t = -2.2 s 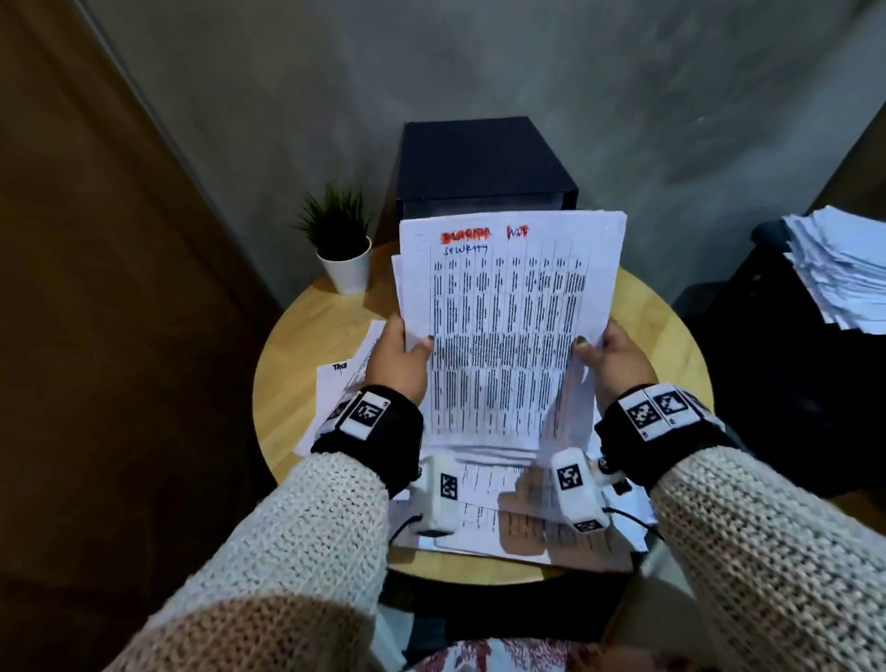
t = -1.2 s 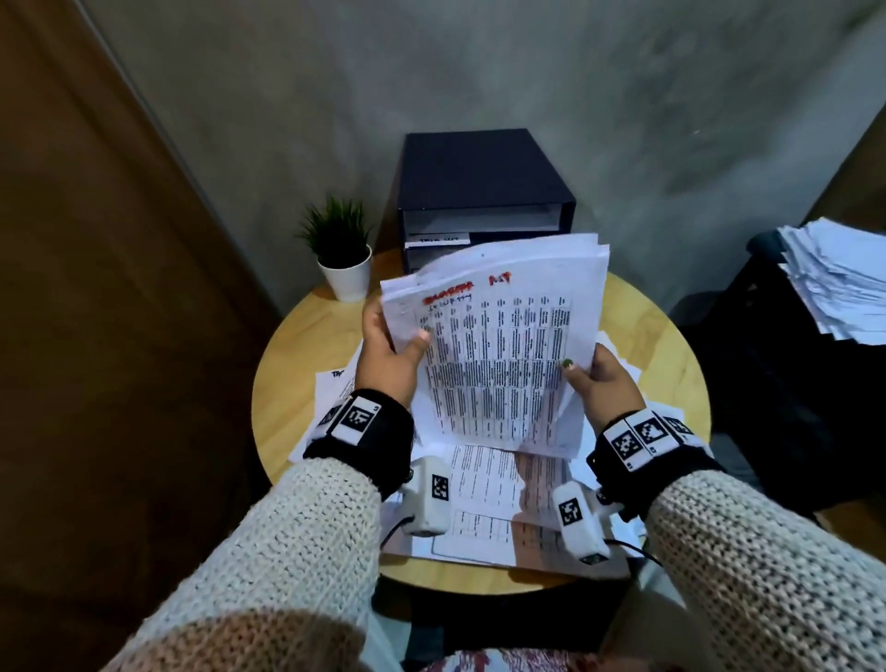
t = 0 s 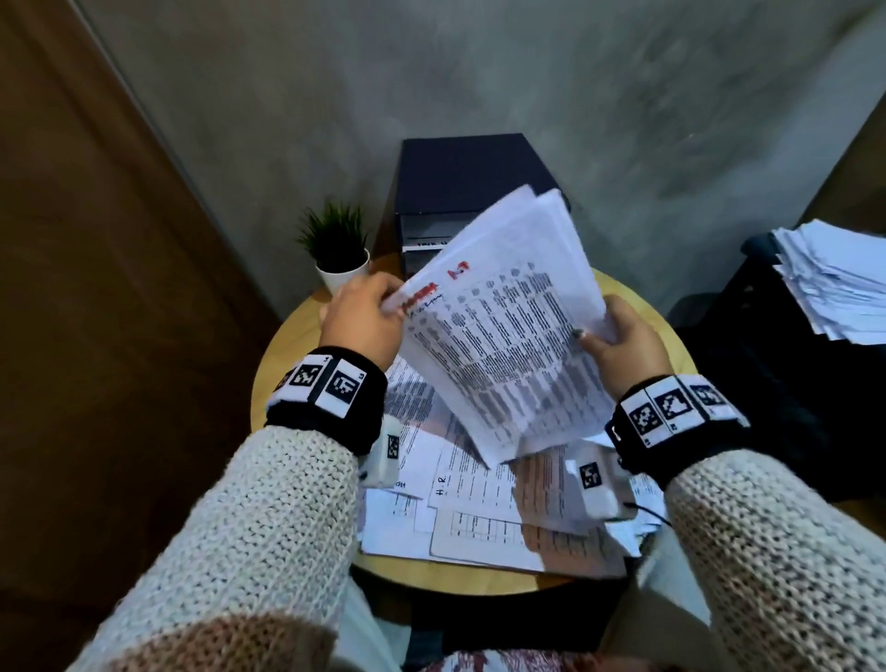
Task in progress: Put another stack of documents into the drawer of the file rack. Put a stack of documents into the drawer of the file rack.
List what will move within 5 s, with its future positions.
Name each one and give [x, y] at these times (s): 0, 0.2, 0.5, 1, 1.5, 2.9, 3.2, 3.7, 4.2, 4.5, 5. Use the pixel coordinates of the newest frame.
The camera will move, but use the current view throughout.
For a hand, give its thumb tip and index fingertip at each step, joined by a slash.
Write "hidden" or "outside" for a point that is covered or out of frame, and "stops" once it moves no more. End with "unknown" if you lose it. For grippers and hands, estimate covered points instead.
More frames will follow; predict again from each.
stack of documents with red heading marked Security: [501, 333] [507, 364] [489, 393] [487, 373] [494, 382] [487, 421] [495, 399] [482, 354] [485, 323] stops
left hand: [393, 307]/[406, 283] [433, 355]/[417, 311] [406, 378]/[403, 359] [395, 357]/[393, 336] [409, 372]/[394, 352] [392, 386]/[380, 373] [426, 396]/[418, 384] [426, 364]/[419, 363] [438, 328]/[440, 322] [449, 334]/[446, 329] [450, 338]/[452, 330]
right hand: [577, 331]/[585, 305] [555, 312]/[533, 303] [568, 356]/[586, 339] [574, 356]/[591, 303] [572, 374]/[586, 349] [570, 410]/[584, 399] [560, 408]/[574, 435] [523, 372]/[534, 383] [509, 325]/[515, 321] [513, 362]/[507, 350] [494, 363]/[505, 346]

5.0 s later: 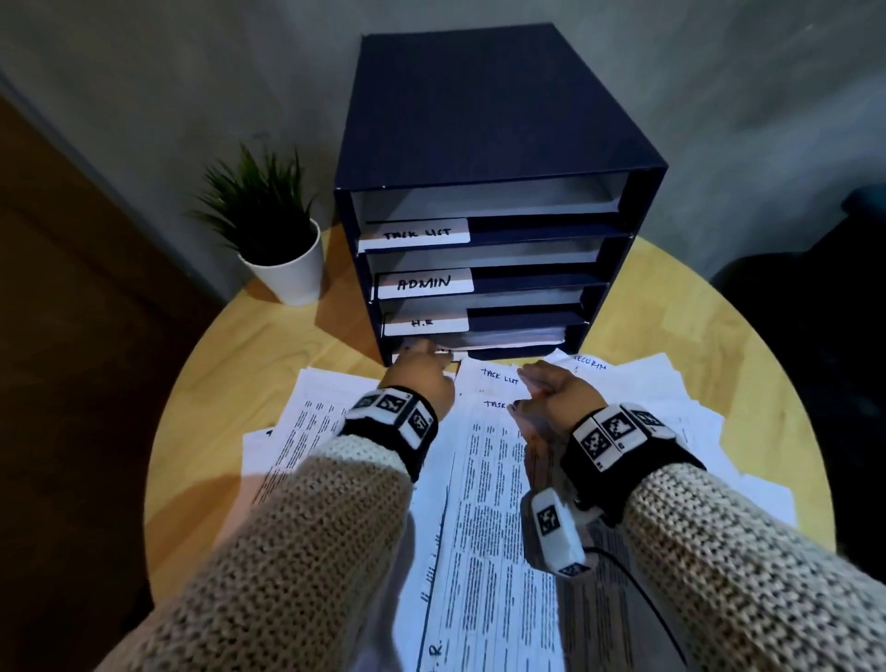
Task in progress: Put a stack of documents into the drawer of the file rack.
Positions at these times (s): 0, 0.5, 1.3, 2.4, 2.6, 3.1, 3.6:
stack of Task List documents: [501, 527] [501, 527] [501, 527] [544, 463] [558, 455] [549, 464] [561, 451]
left hand: [444, 367]/[446, 348] [460, 357]/[458, 348] [421, 439]/[436, 445] [454, 624]/[460, 588] [392, 620]/[436, 555] [331, 615]/[391, 555] [443, 585]/[439, 541]
right hand: [510, 404]/[522, 369] [515, 402]/[522, 370] [582, 449]/[586, 434] [694, 575]/[700, 550] [727, 547]/[726, 540] [686, 585]/[704, 573] [738, 570]/[735, 550]

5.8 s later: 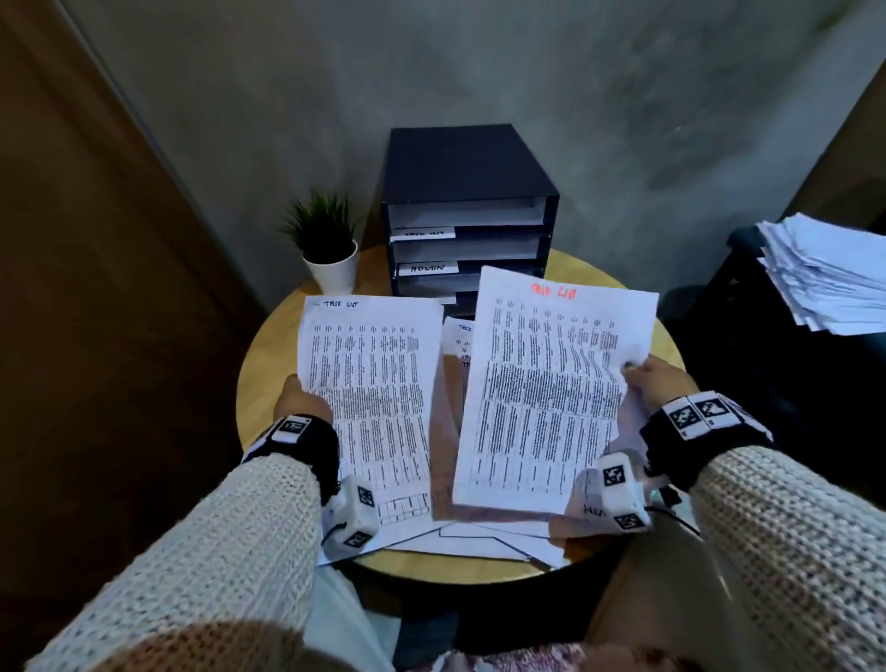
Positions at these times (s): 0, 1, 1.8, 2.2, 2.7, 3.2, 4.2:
stack of Task List documents: [371, 409] [421, 433] [406, 414] [363, 392] [328, 311] [423, 293] [473, 361]
sheet marked Task List in red and Admin: [551, 395] [438, 420] [445, 387] [504, 370] [536, 360] [486, 373] [473, 352]
left hand: [309, 403]/[304, 391] [370, 398]/[347, 377] [348, 377]/[332, 371] [303, 381]/[301, 374] [249, 320]/[246, 305] [388, 353]/[412, 303] [388, 326]/[388, 314]
right hand: [620, 371]/[614, 376] [574, 401]/[580, 411] [546, 422]/[563, 420] [614, 310]/[611, 279] [590, 232]/[546, 229] [502, 247]/[467, 227] [537, 353]/[555, 316]

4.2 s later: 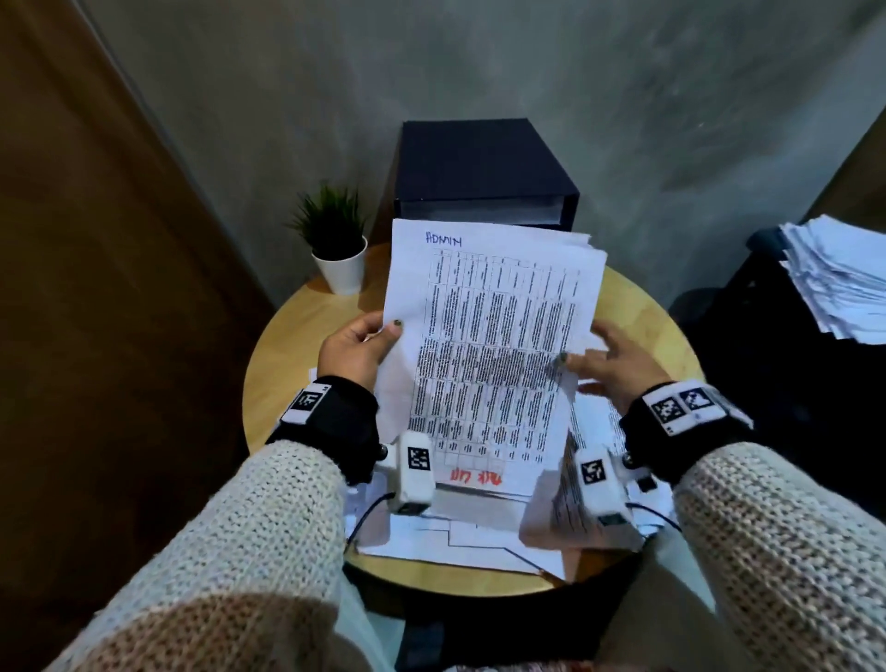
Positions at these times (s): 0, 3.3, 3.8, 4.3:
stack of Task List documents: [487, 367] [389, 419] [461, 453] [435, 456]
sheet marked Task List in black: hidden hidden [464, 436] [435, 445]
left hand: [399, 329]/[400, 317] [353, 393]/[347, 377] unknown

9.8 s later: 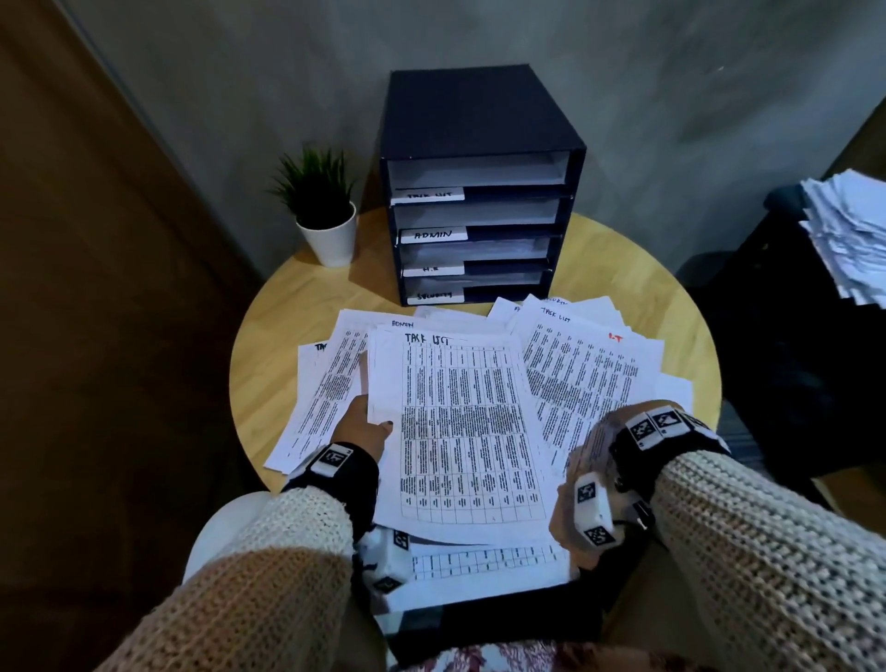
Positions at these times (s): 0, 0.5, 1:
stack of Task List documents: [457, 436] [459, 432] [461, 393]
left hand: [385, 420]/[375, 402] [385, 419]/[376, 400] [389, 373]/[382, 352]

